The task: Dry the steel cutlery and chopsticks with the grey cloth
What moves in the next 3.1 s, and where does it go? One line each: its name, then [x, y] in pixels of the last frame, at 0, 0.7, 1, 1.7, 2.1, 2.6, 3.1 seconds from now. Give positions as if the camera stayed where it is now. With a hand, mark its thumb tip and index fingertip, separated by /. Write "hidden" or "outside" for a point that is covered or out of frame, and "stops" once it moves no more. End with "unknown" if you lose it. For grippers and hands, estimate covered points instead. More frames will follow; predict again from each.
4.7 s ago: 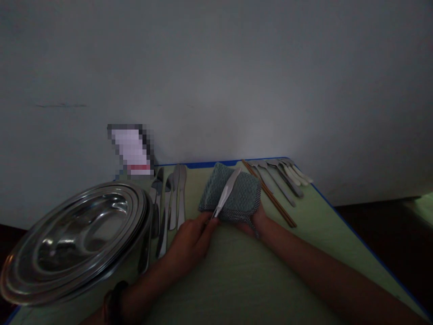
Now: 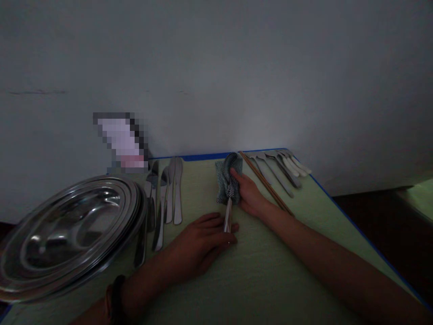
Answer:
grey cloth: [228, 179] [226, 179] [223, 181] [218, 185] [218, 184] [216, 185] [217, 187]
steel table knife: [229, 206] [228, 206] [224, 204] [222, 197] [222, 197] [221, 199] [217, 195]
left hand: [230, 247]/[240, 245] [229, 246]/[241, 243] [220, 236]/[232, 233] [216, 224]/[212, 205] [214, 219]/[206, 208] [212, 212]/[205, 207] [215, 218]/[204, 198]
right hand: [229, 168]/[227, 174] [226, 171]/[223, 177] [219, 178]/[219, 180] [214, 185]/[217, 182] [216, 182]/[217, 182] [214, 186]/[216, 184] [212, 191]/[213, 185]

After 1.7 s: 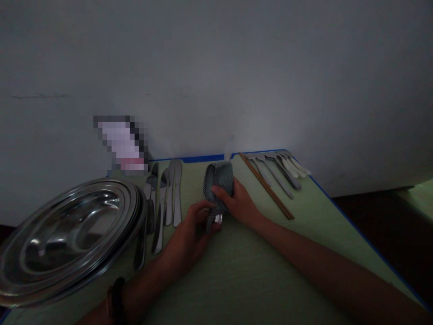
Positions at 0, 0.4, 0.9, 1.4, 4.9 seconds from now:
grey cloth: [217, 187] [218, 186] [216, 187] [216, 189] [191, 177]
steel table knife: [221, 199] [221, 199] [220, 201] [217, 198] [200, 191]
left hand: [215, 226]/[212, 207] [213, 221]/[206, 210] [212, 215]/[205, 209] [215, 220]/[204, 200] [205, 212]/[204, 229]
right hand: [214, 187]/[216, 184] [215, 185]/[217, 184] [214, 188]/[216, 186] [212, 193]/[213, 187] [208, 150]/[201, 169]

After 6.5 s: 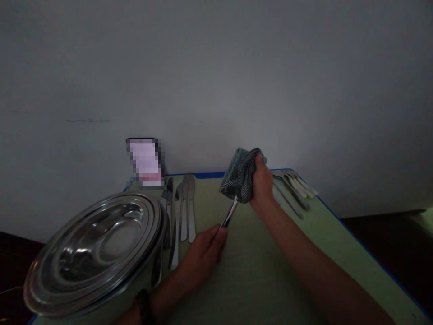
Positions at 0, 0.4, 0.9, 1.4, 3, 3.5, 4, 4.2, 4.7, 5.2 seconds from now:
grey cloth: [240, 174] [206, 202] [240, 174] [240, 176] hidden [221, 190] [223, 190] [209, 205] [243, 177] [217, 200]
steel table knife: [234, 204] [214, 206] [238, 204] [240, 207] [236, 207] [223, 211] [224, 212] [214, 214] [238, 207] [215, 218]
left hand: [227, 230]/[224, 251] [217, 223]/[216, 241] [230, 236]/[233, 256] [232, 250]/[233, 267] [232, 236]/[232, 257] [228, 230]/[229, 249] [226, 232]/[227, 250] [221, 239]/[217, 242] [231, 240]/[228, 262] [218, 223]/[217, 242]
right hand: [257, 154]/[244, 164] [218, 180]/[209, 189] [254, 154]/[246, 160] [260, 156]/[245, 162] unknown

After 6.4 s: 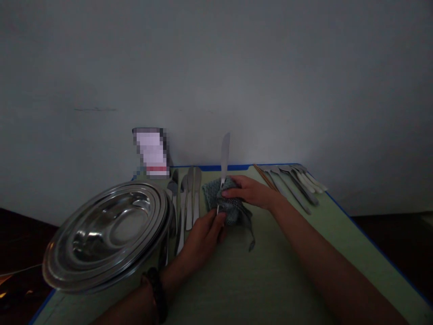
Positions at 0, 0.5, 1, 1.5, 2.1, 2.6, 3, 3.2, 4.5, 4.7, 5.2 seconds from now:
grey cloth: [227, 201] [239, 184] [229, 196] [259, 214] [280, 209] [269, 214] [257, 227] [251, 226] stops
steel table knife: [221, 190] [231, 198] [222, 194] [232, 205] [226, 205] [207, 200] hidden [215, 171] [276, 197] [278, 190] [277, 186]
left hand: [226, 214]/[225, 227] [229, 220]/[227, 237] [227, 214]/[227, 229] [218, 208]/[225, 210] [212, 204]/[225, 206] [196, 194]/[211, 193] [145, 148]/[171, 157] [179, 140]/[199, 147] [264, 191]/[254, 177] [267, 188]/[258, 174] [264, 185]/[256, 173]
right hand: [220, 192]/[218, 194] [238, 166]/[236, 169] [221, 184]/[219, 187] [239, 212]/[243, 214] [265, 206]/[270, 210] [250, 211]/[251, 216] [245, 230]/[228, 215] [238, 206]/[216, 190] [277, 205]/[270, 201] [280, 204]/[275, 197] [278, 201]/[275, 194]

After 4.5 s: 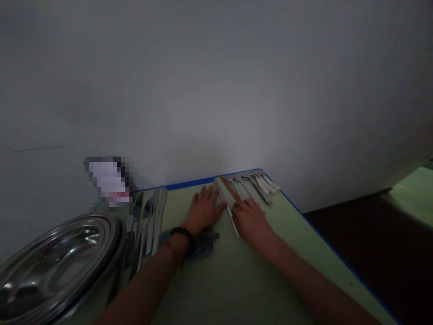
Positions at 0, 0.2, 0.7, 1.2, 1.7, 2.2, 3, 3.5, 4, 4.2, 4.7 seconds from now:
grey cloth: [196, 245] [196, 245] [196, 245] [180, 250] [178, 244] [202, 206] [197, 213] [189, 210] [191, 216] [194, 212] [191, 237]
steel table knife: [227, 208] [229, 201] [229, 197] [218, 205] stops
steel table knife: [159, 219] [159, 219] [159, 219] [159, 219] [159, 219] [174, 221] [172, 230] [164, 240] [161, 242] [162, 242] [163, 237]
left hand: [225, 203]/[218, 191] [228, 199]/[222, 187] [225, 197]/[220, 186] [180, 213]/[182, 214] [181, 242]/[172, 222] [172, 239]/[177, 221] [166, 239]/[177, 239] [169, 232]/[170, 243] [168, 232]/[168, 242] [169, 232]/[170, 241] [169, 233]/[171, 237]
right hand: [233, 215]/[230, 212] [237, 214]/[234, 208] [234, 211]/[234, 204] [201, 239]/[197, 224] [200, 238]/[191, 224] [214, 216]/[214, 207] [210, 220]/[211, 210] [203, 224]/[198, 203] [202, 220]/[198, 206] [198, 214]/[199, 205] [196, 209]/[196, 210]

